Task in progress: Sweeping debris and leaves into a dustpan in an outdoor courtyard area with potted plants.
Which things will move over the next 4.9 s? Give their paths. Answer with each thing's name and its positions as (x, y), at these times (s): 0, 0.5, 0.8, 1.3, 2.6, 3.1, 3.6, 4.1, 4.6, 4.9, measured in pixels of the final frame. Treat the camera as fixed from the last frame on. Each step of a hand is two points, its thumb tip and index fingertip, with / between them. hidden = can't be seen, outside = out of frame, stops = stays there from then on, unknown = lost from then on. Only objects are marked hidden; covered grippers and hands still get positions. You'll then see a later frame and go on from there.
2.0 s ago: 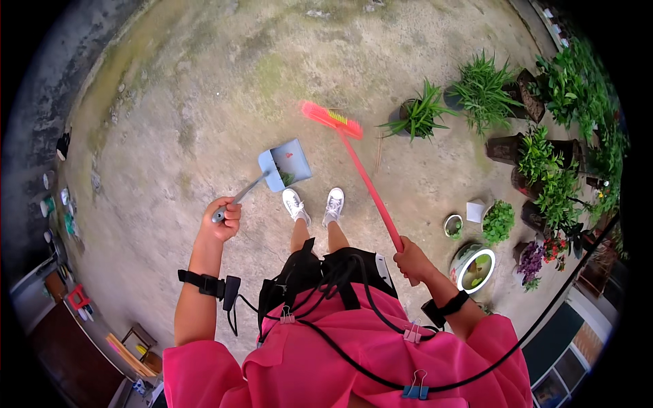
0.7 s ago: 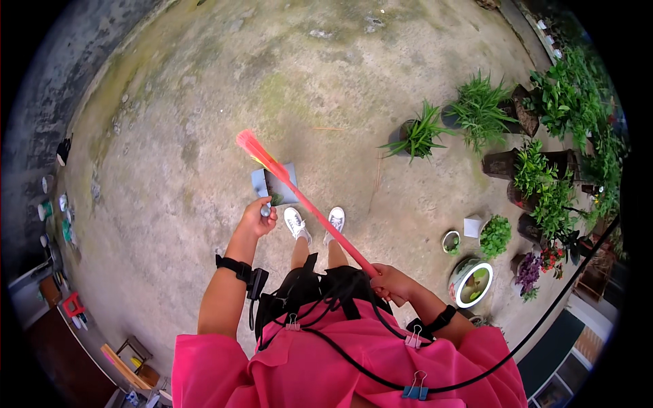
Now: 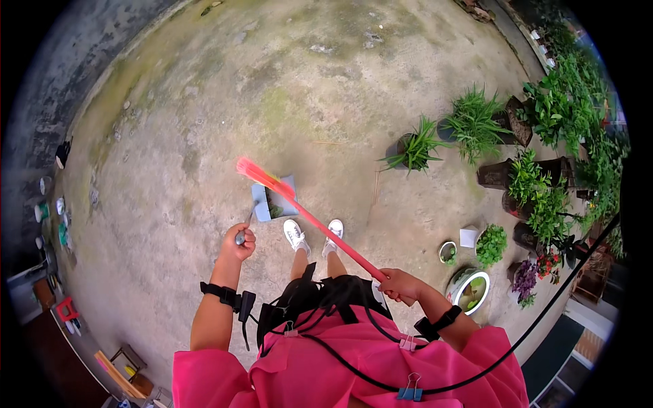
pink broom with yellow bristle stripe: (304, 213) (327, 223) (289, 218) (287, 215) (272, 169) (263, 219) (269, 141) (252, 225) (259, 165) (258, 226)
blue long-handled dustpan: (272, 200) (255, 207) (254, 209) (252, 207) (227, 206) (222, 207) (215, 218) (221, 222) (228, 218) (225, 224)
clump of green leaves and debris: (276, 210) (259, 217) (259, 218) (257, 216) (232, 216) (228, 215) (222, 224) (229, 226) (235, 222) (233, 227)
left hand: (245, 220)/(243, 227) (244, 222)/(243, 228) (241, 219)/(240, 226) (243, 216)/(241, 223) (212, 215)/(213, 222) (210, 216)/(212, 223) (182, 263)/(184, 270) (193, 232)/(193, 237) stops
right hand: (381, 286)/(376, 279) (363, 280)/(363, 275) (355, 274)/(350, 268) (337, 265)/(337, 263) (329, 224)/(329, 216) (329, 257)/(328, 255) (315, 184)/(315, 175) (320, 251)/(317, 247) (310, 205)/(309, 198) (318, 244)/(315, 240)

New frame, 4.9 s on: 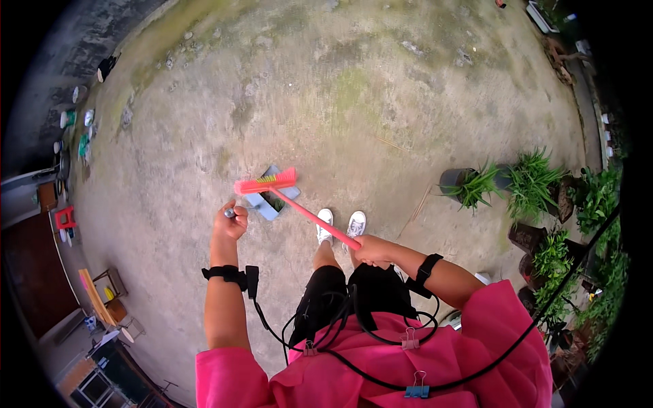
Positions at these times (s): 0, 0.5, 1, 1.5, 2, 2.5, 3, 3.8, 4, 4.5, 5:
pink broom with yellow bristle stripe: (304, 211) (347, 187) (265, 218) (305, 143) (268, 208) (318, 160) (269, 211) (378, 212) (391, 185) (430, 138) (477, 116)
blue long-handled dustpan: (269, 197) (259, 201) (230, 198) (232, 193) (236, 194) (245, 190) (248, 191) (256, 181) (277, 143) (368, 43) (435, 17)
clump of green leaves and debris: (276, 203) (264, 209) (235, 206) (233, 203) (239, 201) (248, 199) (250, 202) (258, 193) (281, 156) (371, 55) (433, 24)
left hand: (231, 198)/(232, 204) (201, 222)/(201, 230) (221, 201)/(220, 208) (224, 200)/(225, 208) (221, 204)/(220, 214) (213, 202)/(213, 213) (217, 200)/(218, 209) (185, 192)/(186, 198) (190, 164)/(202, 171) (260, 49)/(278, 56) outside
right hand: (360, 251)/(356, 245) (382, 267)/(382, 258) (320, 275)/(319, 271) (339, 204)/(342, 190) (351, 271)/(346, 264) (357, 235)/(358, 220) (329, 270)/(326, 263) (374, 272)/(375, 276) (381, 241)/(383, 242) (421, 196)/(420, 202) (448, 151)/(447, 156)

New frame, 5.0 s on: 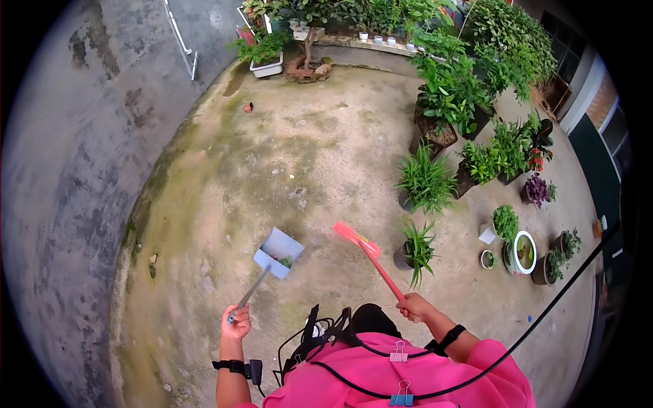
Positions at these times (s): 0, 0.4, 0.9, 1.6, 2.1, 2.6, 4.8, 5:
pink broom with yellow bristle stripe: (375, 264) (371, 224) (355, 146) (365, 103) (336, 98) (336, 94) (265, 66) (264, 65)
blue long-handled dustpan: (278, 255) (286, 198) (301, 134) (307, 99) (308, 98) (306, 95) (233, 86) (230, 85)
clump of green leaves and debris: (285, 262) (293, 205) (305, 138) (309, 103) (309, 101) hidden (237, 87) (234, 85)
left hand: (233, 305)/(244, 303) (239, 235)/(249, 234) (258, 156)/(266, 155) (284, 101)/(282, 103) (298, 96)/(297, 96) (301, 95)/(300, 95) (221, 98)/(222, 97) (217, 93)/(218, 93)
right hand: (396, 305)/(399, 307) (391, 263)/(393, 264) (378, 180)/(378, 182) (376, 121)/(377, 122) (361, 101)/(361, 103) (360, 101)/(360, 102) (281, 66)/(282, 67) (276, 67)/(277, 66)

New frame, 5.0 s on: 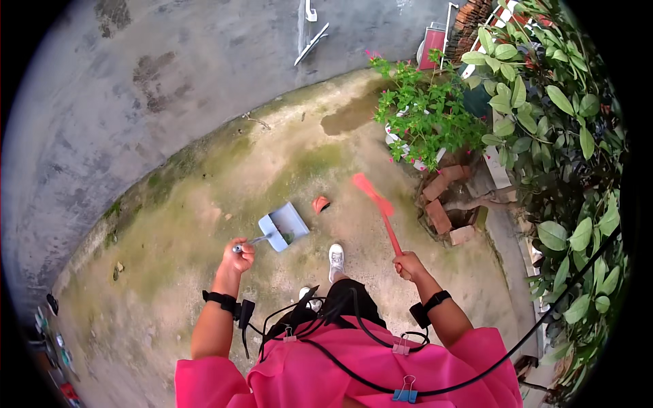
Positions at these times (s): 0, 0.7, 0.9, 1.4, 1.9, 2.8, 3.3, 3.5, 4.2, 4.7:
pink broom with yellow bristle stripe: (387, 221) (305, 203) (301, 196) (247, 168) (176, 160) (141, 223) (122, 235) (127, 237) (125, 238) (115, 255)
blue long-handled dustpan: (283, 227) (278, 194) (263, 196) (211, 191) (143, 227) (122, 273) (117, 276) (116, 274) (121, 276) (122, 278)
crumpled orange and black plastic pot: (321, 204) (284, 220) (277, 219) (247, 190) (181, 221) (164, 278) (164, 281) (159, 276) (163, 280) (165, 283)
left hand: (242, 235)/(239, 242) (252, 215)/(251, 220) (235, 225)/(235, 230) (190, 259)/(198, 250) (158, 287)/(160, 276) (121, 291)/(122, 294) (118, 288)/(118, 290) (122, 299)/(122, 301) (125, 294)/(125, 293) (128, 296)/(128, 295)
right hand: (393, 257)/(396, 257) (358, 210)/(358, 210) (355, 204)/(357, 201) (302, 168)/(302, 165) (204, 152)/(204, 150) (142, 221)/(143, 219) (114, 205)/(115, 207) (123, 218)/(125, 219) (117, 208)/(118, 209) (103, 213)/(106, 219)

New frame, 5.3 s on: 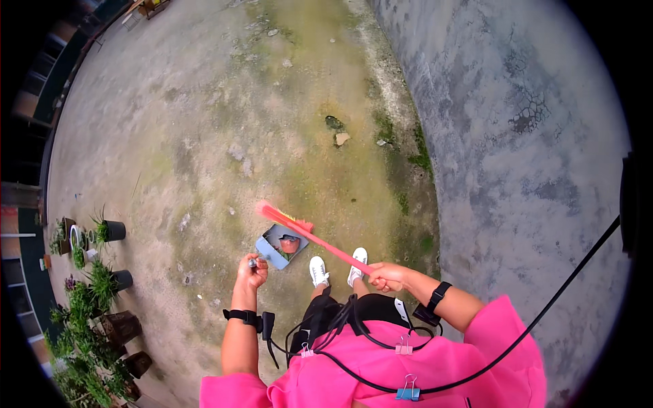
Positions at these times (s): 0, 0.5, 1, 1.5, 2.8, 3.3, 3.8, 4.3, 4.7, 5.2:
pink broom with yellow bristle stripe: (316, 240) (357, 190) (411, 158) (333, 182) (390, 142) (411, 142) stops
blue long-handled dustpan: (280, 245) (285, 220) (290, 189) (292, 184) (296, 178) (296, 178) (299, 177) (310, 172) (305, 178) (297, 181)
crumpled orange and black plastic pot: (289, 244) (295, 222) (299, 193) (301, 187) (299, 179) (301, 180) (303, 178) (314, 173) (308, 179) (299, 183)
left hand: (254, 252)/(253, 257) (225, 250)/(233, 254) (244, 186)/(253, 191) (269, 148)/(269, 152) (278, 148)/(284, 151) (279, 151)/(287, 154) (268, 153)/(279, 157) (263, 148)/(278, 156) (228, 194)/(242, 207) (264, 227)/(279, 236)
right hand: (370, 278)/(368, 275) (401, 242)/(406, 241) (430, 183)/(431, 180) (402, 177)/(400, 174) (443, 109)/(434, 116) (468, 122)/(461, 125) (438, 185)/(437, 186) (401, 203)/(401, 203) (384, 199)/(382, 198) (375, 202)/(373, 203)

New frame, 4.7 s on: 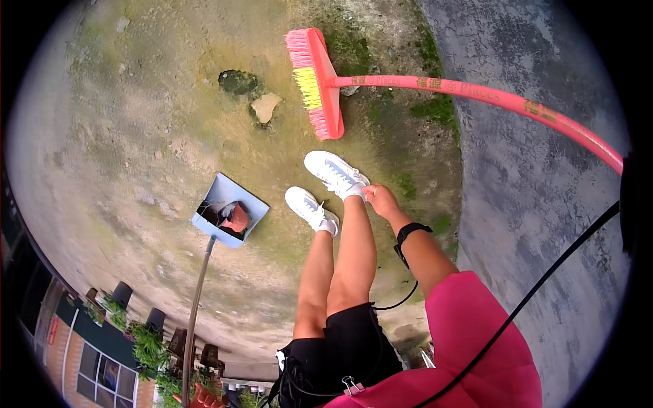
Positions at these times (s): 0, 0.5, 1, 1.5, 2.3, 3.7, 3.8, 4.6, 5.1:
left hand: (181, 398)/(195, 386) (224, 375)/(242, 370) (231, 342)/(245, 335) (252, 300)/(263, 293) unknown
right hand: (368, 193)/(366, 188) (354, 189)/(352, 188) (356, 187)/(357, 187) (357, 185)/(357, 185) (357, 186)/(358, 186) (358, 193)/(360, 191) (359, 192)/(361, 192) (363, 190)/(364, 190) (365, 184)/(366, 186)

